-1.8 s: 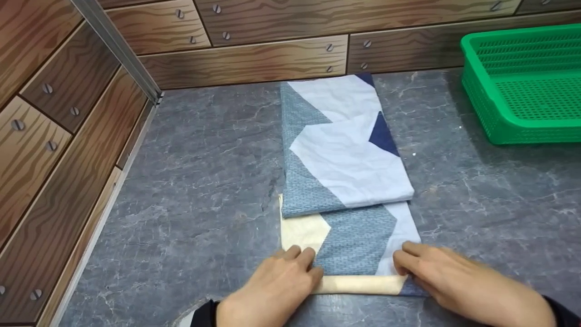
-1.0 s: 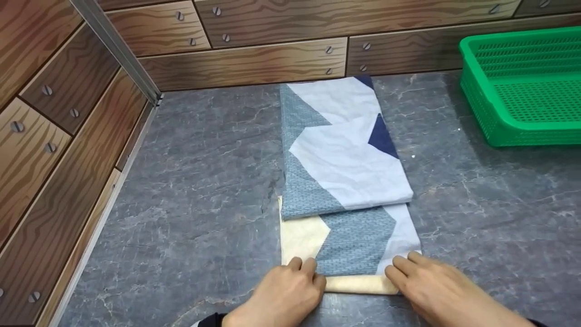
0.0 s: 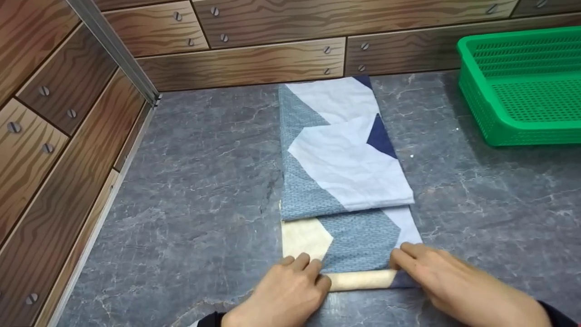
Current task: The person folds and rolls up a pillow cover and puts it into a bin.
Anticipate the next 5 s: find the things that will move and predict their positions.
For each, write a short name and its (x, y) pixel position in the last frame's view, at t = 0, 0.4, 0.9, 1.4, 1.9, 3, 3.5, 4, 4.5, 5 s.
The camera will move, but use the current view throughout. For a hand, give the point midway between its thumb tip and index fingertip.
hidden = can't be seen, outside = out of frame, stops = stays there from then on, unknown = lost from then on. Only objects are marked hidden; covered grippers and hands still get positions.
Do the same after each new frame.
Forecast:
left hand: (323, 287) (321, 289) (323, 278) (323, 278) (318, 284) (321, 282) (324, 273) (324, 276) stops

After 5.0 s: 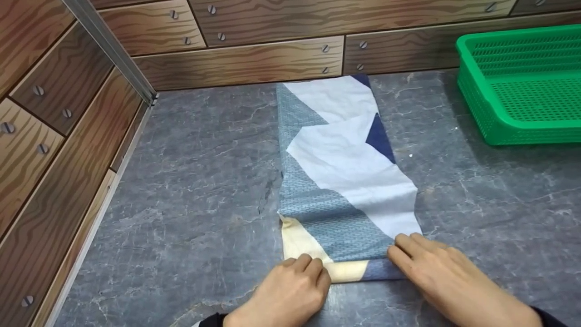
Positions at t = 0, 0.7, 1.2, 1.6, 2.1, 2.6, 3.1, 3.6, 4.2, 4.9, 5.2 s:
left hand: (325, 279) (321, 276) (322, 279) (322, 281) (322, 282) (329, 277) (330, 278) (328, 271) (327, 270) (324, 274) (326, 266)
right hand: (406, 265) (406, 274) (402, 283) (403, 273) (402, 285) (408, 279) (402, 267) (411, 260) (413, 271) (416, 272) (410, 269)

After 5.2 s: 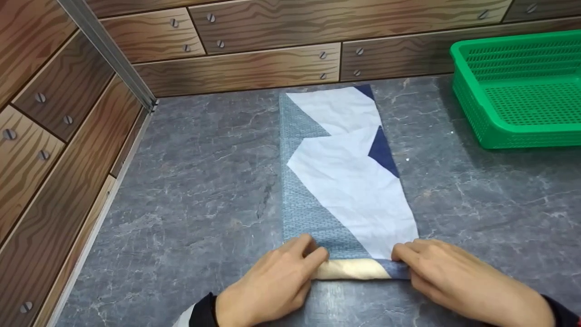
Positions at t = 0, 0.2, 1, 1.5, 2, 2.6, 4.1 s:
left hand: (324, 270) (323, 267) (321, 262) (318, 270) (320, 269) (310, 266) (311, 249)
right hand: (408, 272) (405, 269) (397, 263) (400, 261) (397, 261) (398, 256) (398, 243)

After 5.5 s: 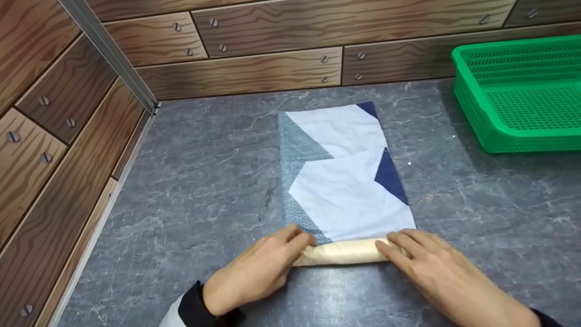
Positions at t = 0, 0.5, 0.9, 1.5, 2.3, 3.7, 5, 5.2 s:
right hand: (396, 256) (396, 247) (399, 246) (397, 254) (395, 258) (405, 253) stops

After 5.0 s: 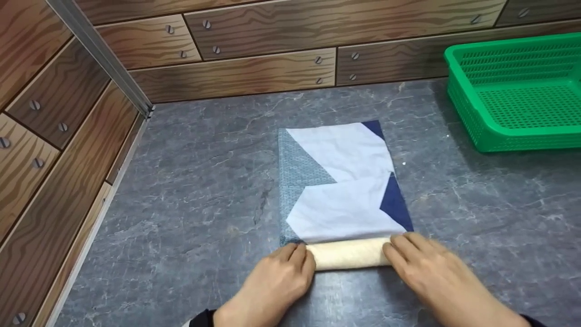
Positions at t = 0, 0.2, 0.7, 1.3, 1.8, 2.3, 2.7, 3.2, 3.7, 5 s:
left hand: (310, 260) (307, 262) (305, 257) (306, 253) (311, 256) (316, 262) (312, 255) (305, 261) (306, 258) (294, 252)
right hand: (404, 256) (401, 253) (406, 255) (398, 247) (402, 247) (396, 251) (396, 247) (397, 248) (391, 242) (402, 240)

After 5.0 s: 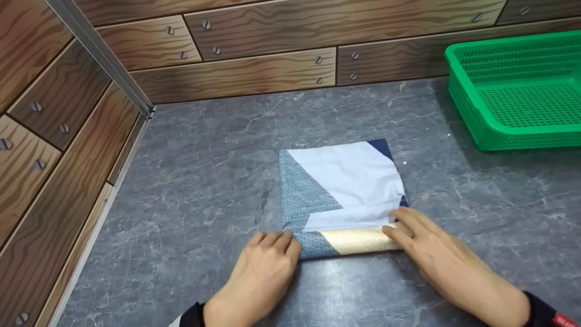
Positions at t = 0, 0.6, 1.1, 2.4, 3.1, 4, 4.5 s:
patterned pillow cover: (343, 202) (342, 202) (342, 213) (351, 209) (347, 215) (349, 209) (350, 205)
left hand: (295, 252) (300, 255) (296, 261) (307, 246) (313, 247) (313, 241) (315, 245)
right hand: (403, 239) (402, 241) (391, 243) (393, 244) (401, 241) (393, 237) (374, 238)

